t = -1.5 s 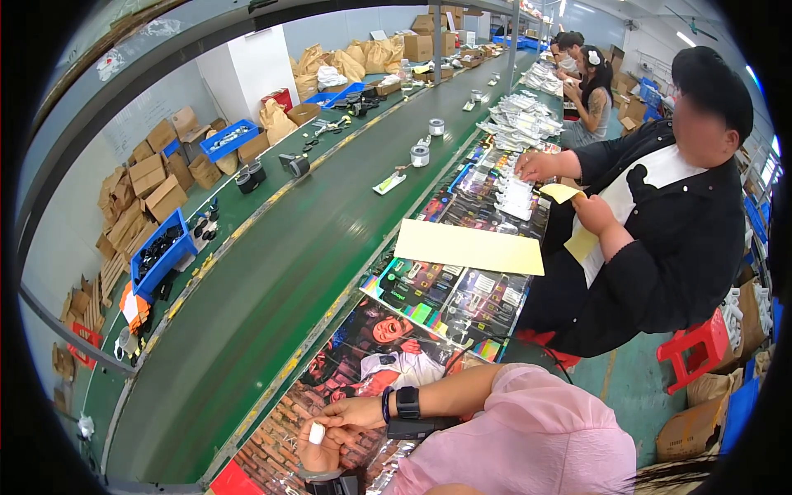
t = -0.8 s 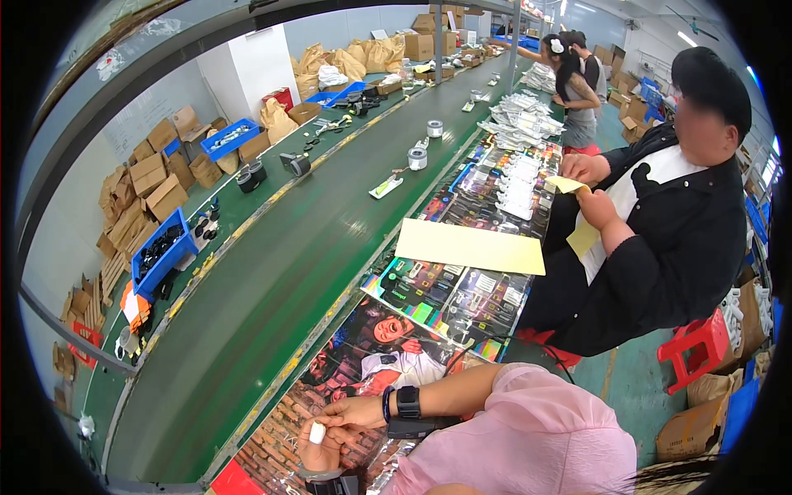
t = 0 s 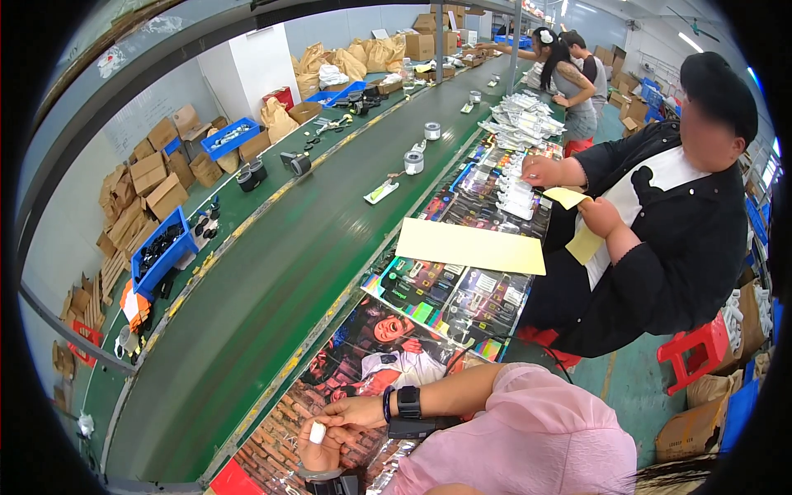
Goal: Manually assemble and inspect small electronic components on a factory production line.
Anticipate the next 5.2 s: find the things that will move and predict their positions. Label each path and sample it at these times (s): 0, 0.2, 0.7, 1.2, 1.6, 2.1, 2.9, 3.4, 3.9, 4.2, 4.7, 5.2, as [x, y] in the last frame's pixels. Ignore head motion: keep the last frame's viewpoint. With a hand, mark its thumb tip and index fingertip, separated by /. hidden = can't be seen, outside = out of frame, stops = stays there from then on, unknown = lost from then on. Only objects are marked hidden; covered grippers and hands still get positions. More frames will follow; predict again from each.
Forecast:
flat white casing with green battery: [381, 192] [381, 192] [381, 192] [381, 192] [381, 192] hidden hidden [352, 221] [335, 270] [331, 320] [325, 414] [326, 445]
round white and silver housing: [413, 162] [413, 162] [413, 162] [413, 162] [413, 162] [413, 162] [413, 162] [413, 162] [316, 304] [292, 342] [235, 420] [242, 426]
left hand: [316, 426]/[326, 420] [315, 425]/[326, 419] [316, 426]/[326, 420] [315, 425]/[325, 419] [318, 425]/[330, 416] [333, 414]/[350, 410] [335, 396]/[347, 392] [338, 393]/[349, 389] [330, 388]/[342, 378] [327, 378]/[342, 367] [310, 398]/[340, 380] [335, 410]/[342, 394]
right hand: [324, 420]/[315, 426] [323, 420]/[314, 425] [324, 421]/[313, 425] [323, 419]/[315, 425] [329, 421]/[318, 424] [350, 234]/[350, 227] [357, 208]/[366, 202] [357, 220]/[358, 215] [340, 273]/[342, 270] [341, 320]/[340, 317] [352, 418]/[348, 411] [353, 434]/[344, 427]

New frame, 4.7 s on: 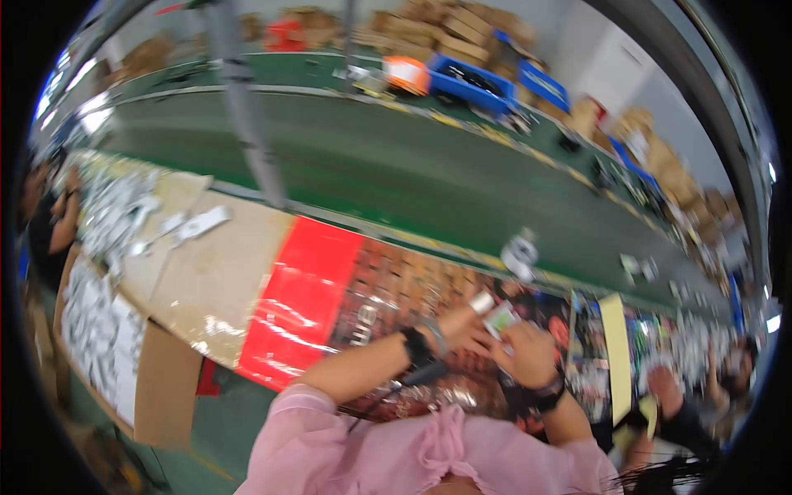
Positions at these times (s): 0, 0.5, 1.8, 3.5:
flat white casing with green battery: [501, 321] [494, 337] [492, 321] [500, 319]
round white and silver housing: [520, 255] [515, 267] hidden [510, 319]
small flat brown strip: hidden hidden [504, 320] [489, 336]
left hand: [489, 297]/[501, 313] [489, 324]/[498, 322] [483, 326]/[492, 314] [489, 344]/[493, 313]

